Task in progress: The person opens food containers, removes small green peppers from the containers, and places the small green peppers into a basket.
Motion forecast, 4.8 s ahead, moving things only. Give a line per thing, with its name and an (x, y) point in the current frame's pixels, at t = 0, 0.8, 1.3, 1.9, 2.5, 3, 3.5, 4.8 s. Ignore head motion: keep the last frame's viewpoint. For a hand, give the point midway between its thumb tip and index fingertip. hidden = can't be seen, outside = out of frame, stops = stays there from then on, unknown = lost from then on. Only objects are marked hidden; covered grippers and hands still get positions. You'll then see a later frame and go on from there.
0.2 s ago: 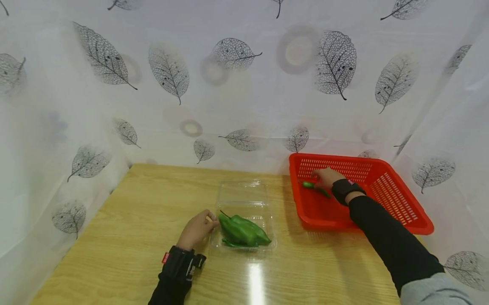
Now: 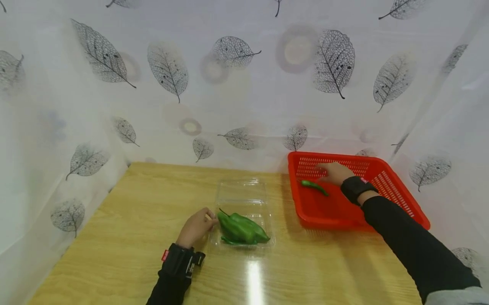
large stemless green pepper: (238, 230) (238, 230) (238, 230) (232, 226) (231, 226) (232, 225) (231, 225) (236, 213)
right hand: (317, 175) (300, 175) (239, 212) (229, 227) (230, 229) (230, 227) (233, 225) (236, 215)

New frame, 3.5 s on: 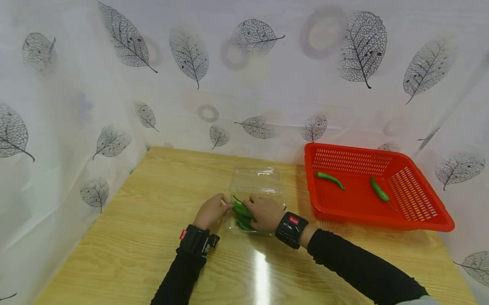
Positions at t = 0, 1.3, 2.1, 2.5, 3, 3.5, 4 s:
large stemless green pepper: (246, 213) (251, 201) (317, 178) (353, 163) (357, 165) (344, 168) (343, 174)
right hand: (248, 213) (251, 203) (316, 181) (351, 168) (356, 168) (345, 173) (346, 177)

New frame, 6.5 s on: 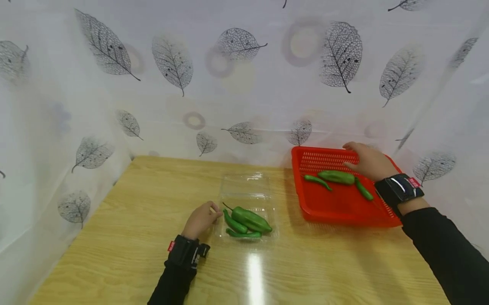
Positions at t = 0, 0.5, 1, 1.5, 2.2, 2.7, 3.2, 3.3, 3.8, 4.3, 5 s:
thin dark green pepper: (243, 235) (243, 235) (243, 235) (243, 235) (238, 233) (239, 233) (240, 231) (241, 230) (257, 209) (313, 174) (354, 180)
right hand: (343, 157) (315, 169) (247, 218) (248, 236) (246, 237) (247, 238) (246, 235) (246, 233) (261, 213) (316, 180) (357, 183)

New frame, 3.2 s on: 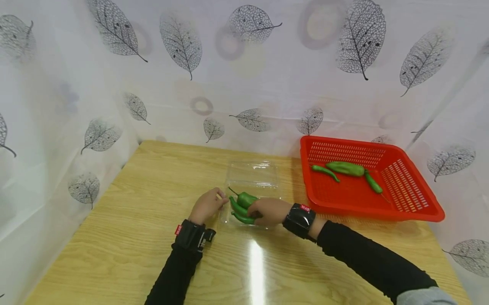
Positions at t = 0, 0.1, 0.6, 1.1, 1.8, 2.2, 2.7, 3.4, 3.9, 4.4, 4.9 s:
thin dark green pepper: (247, 220) (248, 219) (265, 200) (325, 165) (366, 173) (366, 181) (368, 188) (368, 190) (370, 191) stops
right hand: (252, 224) (253, 222) (269, 203) (327, 172) (368, 176) (368, 184) (375, 191) (373, 194) (371, 193) unknown

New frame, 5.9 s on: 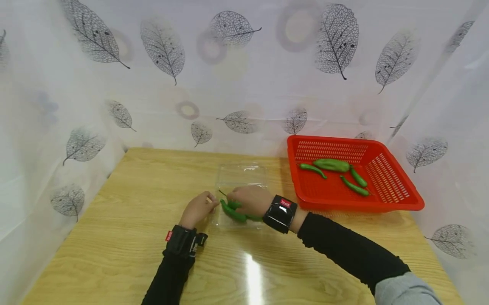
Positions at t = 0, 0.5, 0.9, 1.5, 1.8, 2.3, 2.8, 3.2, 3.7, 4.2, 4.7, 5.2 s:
short green pepper: (233, 213) (230, 214) (227, 215) (225, 213) (225, 212) (236, 208) (283, 198) (318, 176) (321, 175) (308, 177) (306, 181) (306, 183)
right hand: (234, 208) (226, 212) (228, 219) (224, 222) (226, 220) (237, 216) (281, 207) (315, 187) (314, 177) (305, 182) (300, 185) (301, 186)

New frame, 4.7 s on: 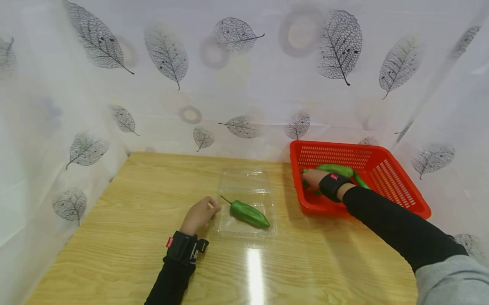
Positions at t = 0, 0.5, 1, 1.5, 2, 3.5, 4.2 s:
right hand: (303, 190) (304, 191) (307, 182) (299, 177) (257, 202) (242, 215) (244, 217)

